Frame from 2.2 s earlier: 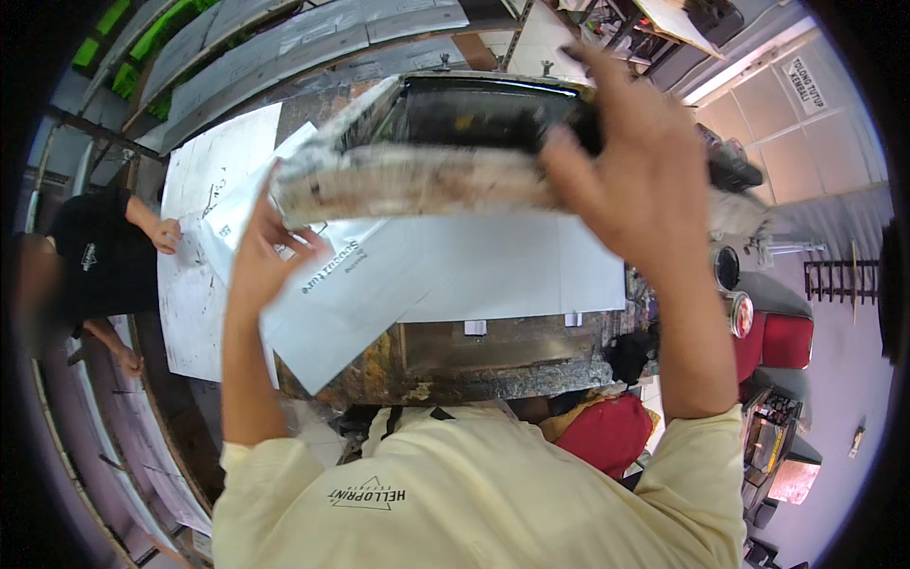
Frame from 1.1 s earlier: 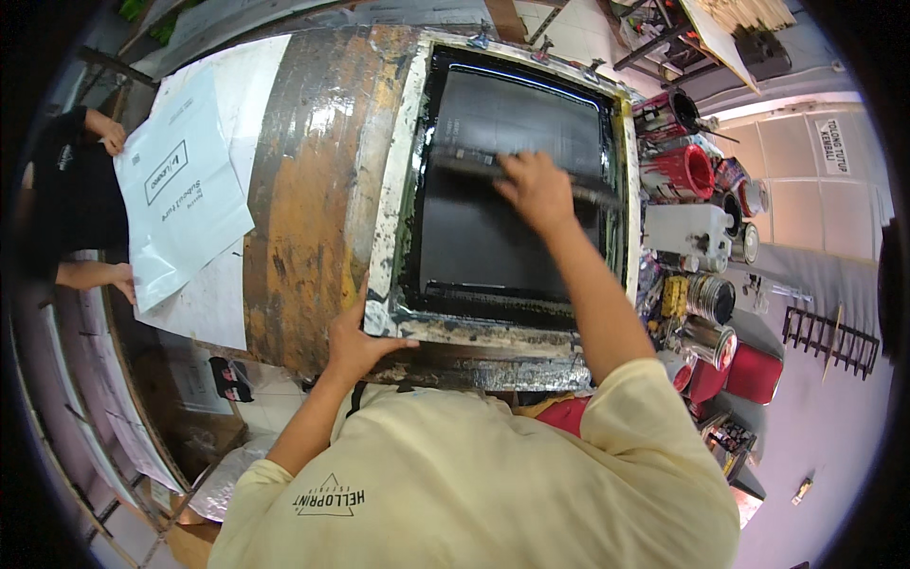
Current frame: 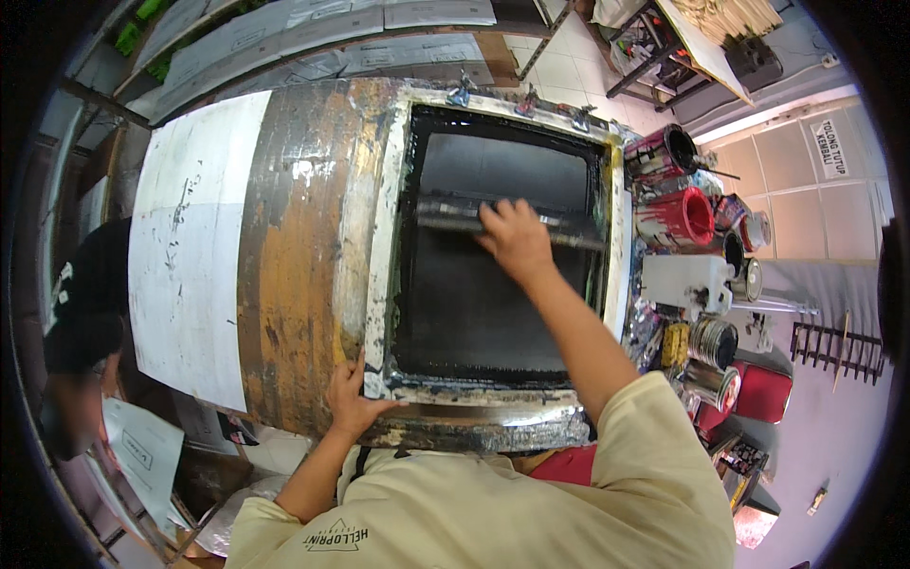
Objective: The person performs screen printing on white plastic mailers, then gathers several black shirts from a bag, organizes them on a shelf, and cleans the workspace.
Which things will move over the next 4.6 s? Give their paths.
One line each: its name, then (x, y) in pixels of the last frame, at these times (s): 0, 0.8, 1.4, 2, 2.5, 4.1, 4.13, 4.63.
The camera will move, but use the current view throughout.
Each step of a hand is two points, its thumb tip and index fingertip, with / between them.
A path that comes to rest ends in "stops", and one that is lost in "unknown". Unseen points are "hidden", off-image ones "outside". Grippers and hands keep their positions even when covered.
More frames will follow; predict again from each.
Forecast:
wooden screen printing frame: (495, 253) (512, 280) (547, 235) (570, 180) (551, 211) (563, 279) (563, 282) (545, 281)
ink-stained squeegee: (509, 228) (508, 355) (622, 193) (632, 129) (629, 169) (506, 328) stops
white printed plastic mailer: hidden hidden (507, 296) (483, 270) (309, 294) (211, 519) (211, 519) hidden
small plastic ink cup: hidden (689, 454) hidden hidden hidden (677, 412) (675, 411) (620, 409)
left hand: (400, 404)/(365, 354) (397, 398)/(368, 354) (384, 350)/(382, 340) (318, 300)/(322, 292) (184, 235)/(189, 226) (414, 393)/(453, 367) stops
right hand: (482, 243)/(484, 214) (480, 389)/(491, 368) (608, 308)/(658, 253) (657, 221)/(688, 170) (681, 242)/(722, 179) (660, 417)/(675, 415) (657, 416)/(672, 413) (595, 424)/(604, 417)

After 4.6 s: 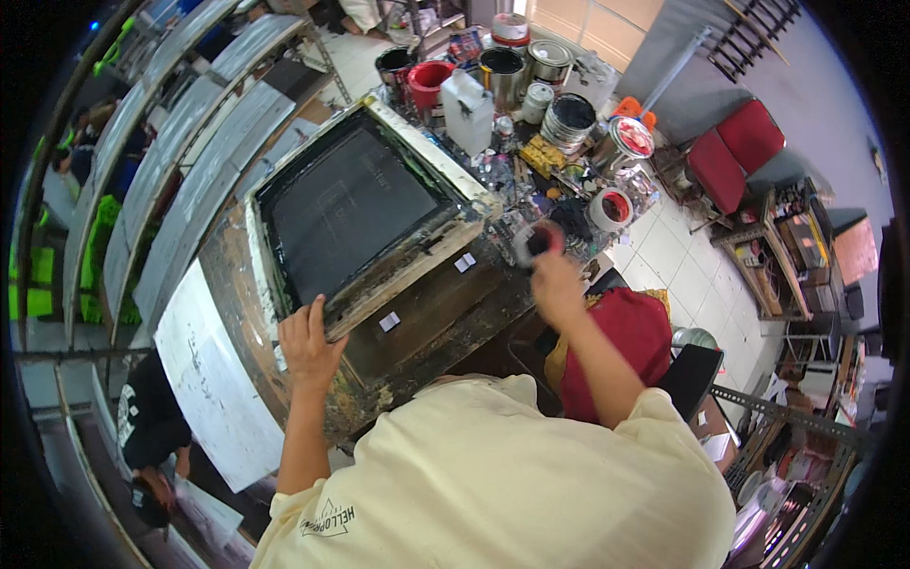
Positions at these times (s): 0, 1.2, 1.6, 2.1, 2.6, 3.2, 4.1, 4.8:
wooden screen printing frame: (355, 213) (353, 240) (325, 253) stops
small plastic ink cup: (537, 242) (507, 250) (507, 250) hidden hidden hidden hidden hidden
left hand: (342, 336)/(321, 295) (412, 342)/(359, 316) (392, 449)/(385, 446) (463, 492)/(471, 494) (515, 473)/(522, 474) (503, 483)/(513, 482) (480, 468)/(486, 465) (498, 456)/(505, 459)
right hand: (540, 273)/(540, 262) (520, 351)/(511, 332) (491, 352)/(478, 343) (384, 403)/(372, 401) (344, 401)/(338, 393) (356, 391)/(340, 378) (352, 373)/(340, 371) (294, 440)/(283, 434)

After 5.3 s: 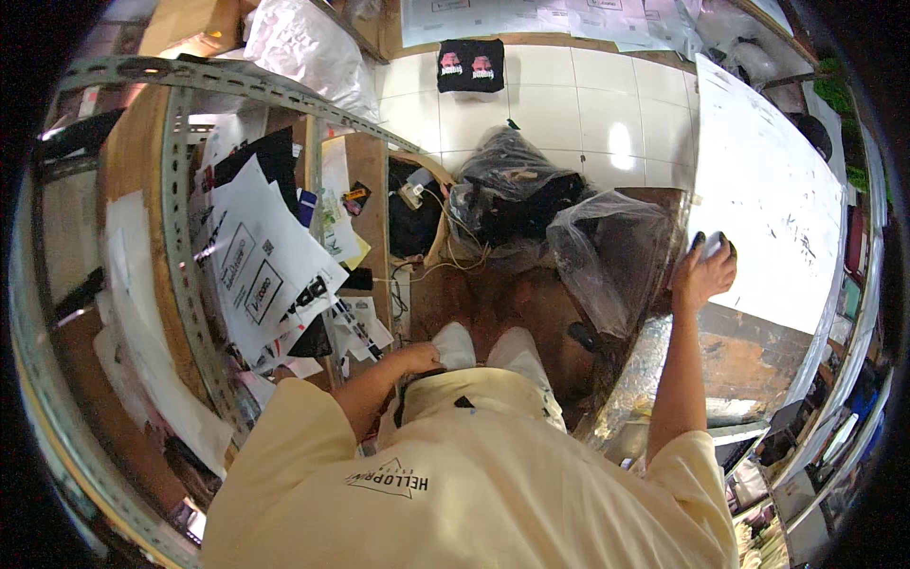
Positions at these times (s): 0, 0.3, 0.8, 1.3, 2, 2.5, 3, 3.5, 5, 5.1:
left hand: (442, 370)/(428, 367) (444, 291)/(434, 294) (422, 231)/(408, 230) (432, 234)/(417, 230) (433, 223)/(429, 225) (511, 215)/(505, 209) (492, 194)/(479, 189) (482, 188)/(466, 191) (490, 197)/(481, 196) (481, 199)/(470, 197)
right hand: (700, 236)/(724, 237) (712, 244)/(734, 243) (734, 269)/(755, 265) (746, 281)/(772, 276) (741, 268)/(767, 260) (741, 270)/(761, 268) (722, 273)/(753, 270) (730, 293)/(751, 286) (720, 280)/(747, 272) (718, 279)/(746, 270)

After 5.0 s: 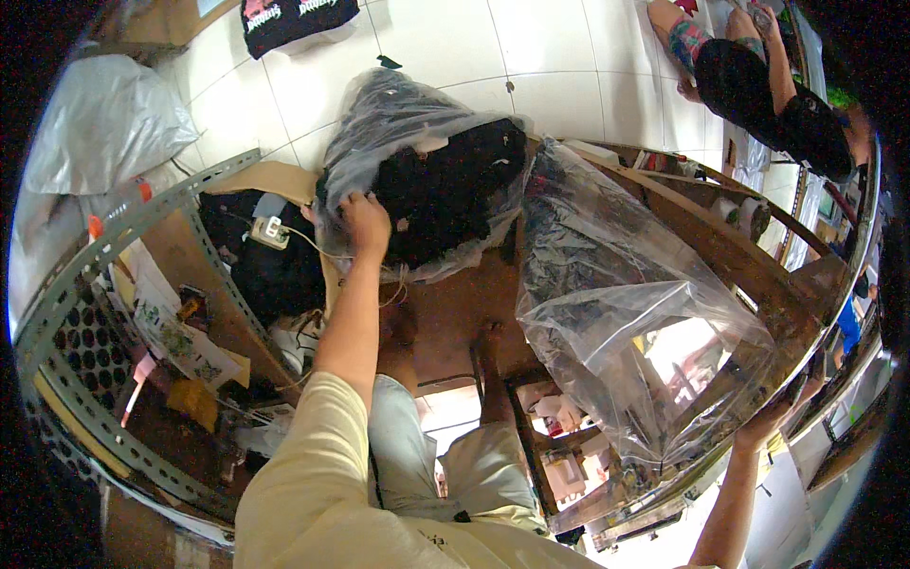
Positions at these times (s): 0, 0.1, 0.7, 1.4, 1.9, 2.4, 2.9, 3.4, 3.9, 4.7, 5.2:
bunch of black fabric: (398, 199) (398, 198) (394, 203) (410, 221) (364, 393) (705, 548) (720, 446) (711, 422) (700, 433) stops
white plastic jug: hidden hidden hidden hidden hidden hidden (647, 527) (647, 527) (647, 527) (637, 507) (728, 512)
left hand: (387, 193)/(372, 193) (374, 195)/(357, 195) (379, 205)/(362, 210) (382, 231)/(389, 206) (303, 364)/(357, 287) (682, 549)/(728, 496) (664, 461)/(708, 442) (687, 436)/(731, 384) (690, 453)/(736, 412) (300, 471)/(266, 435) (372, 427)/(337, 371)
right hand: (784, 383)/(810, 355) (784, 385)/(810, 353) (791, 381)/(811, 352) (793, 362)/(816, 336) (779, 336)/(808, 325) (782, 376)/(792, 345) (641, 489)/(649, 469) (567, 532)/(581, 517) (624, 541)/(625, 542) (645, 517)/(640, 527) (729, 532)/(728, 539)

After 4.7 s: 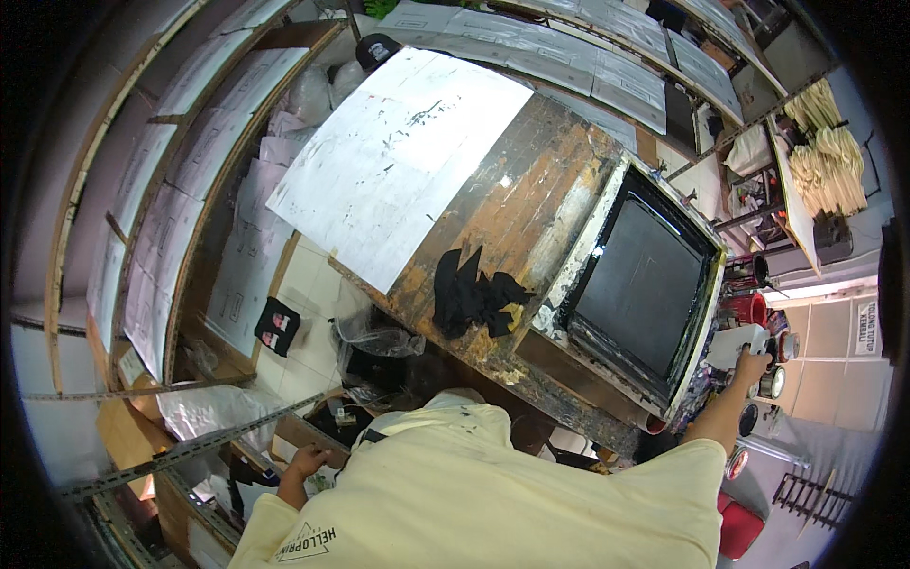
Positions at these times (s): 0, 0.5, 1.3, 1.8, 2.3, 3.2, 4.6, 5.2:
white plastic jug: (737, 346) (715, 231) (539, 226) (527, 236) (527, 236) (527, 236) hidden hidden
left hand: (330, 452)/(324, 453) (336, 415)/(325, 408) (378, 474)/(377, 474) (355, 440)/(349, 440) (334, 429)/(331, 429) (308, 333)/(302, 344) (273, 286)/(272, 300) (162, 56)/(154, 50)
right hand: (750, 341)/(766, 352) (736, 232)/(770, 228) (528, 221)/(577, 197) (448, 311)/(447, 280) (427, 335)/(425, 299) (382, 186)/(408, 174) (404, 168)/(438, 162) (392, 168)/(425, 159)

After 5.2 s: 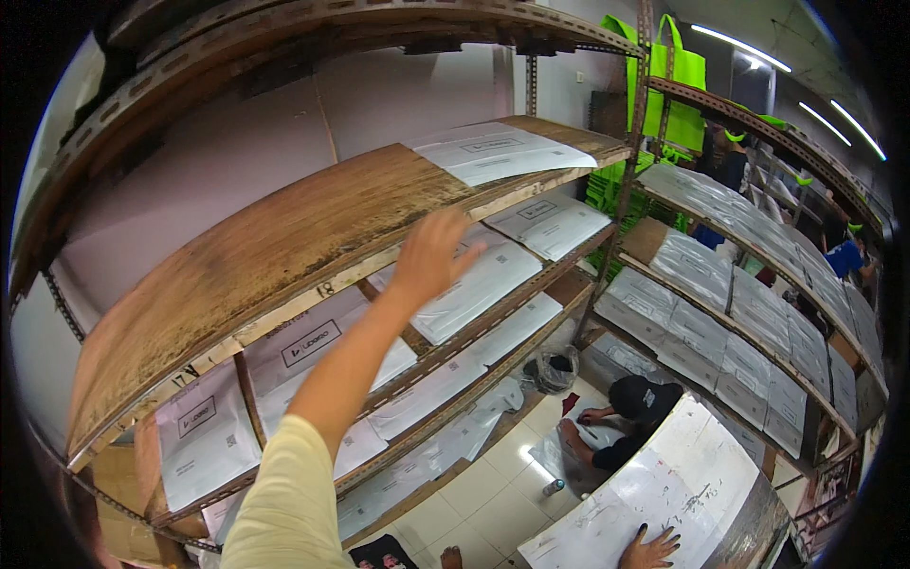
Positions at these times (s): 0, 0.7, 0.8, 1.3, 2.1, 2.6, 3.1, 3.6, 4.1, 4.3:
white printed plastic mailer: (495, 151) (485, 166) (480, 178) (454, 216) (413, 235) (379, 244) (327, 245) (326, 250) (295, 235) (324, 249)
left hand: (480, 254)/(465, 220) (465, 216)/(465, 204) (451, 239)/(455, 227) (406, 299)/(410, 280) (285, 294)/(290, 277) (224, 251)/(231, 244) (198, 259)/(198, 252) (240, 284)/(227, 280) (197, 260)/(179, 252) (238, 346)/(239, 309)

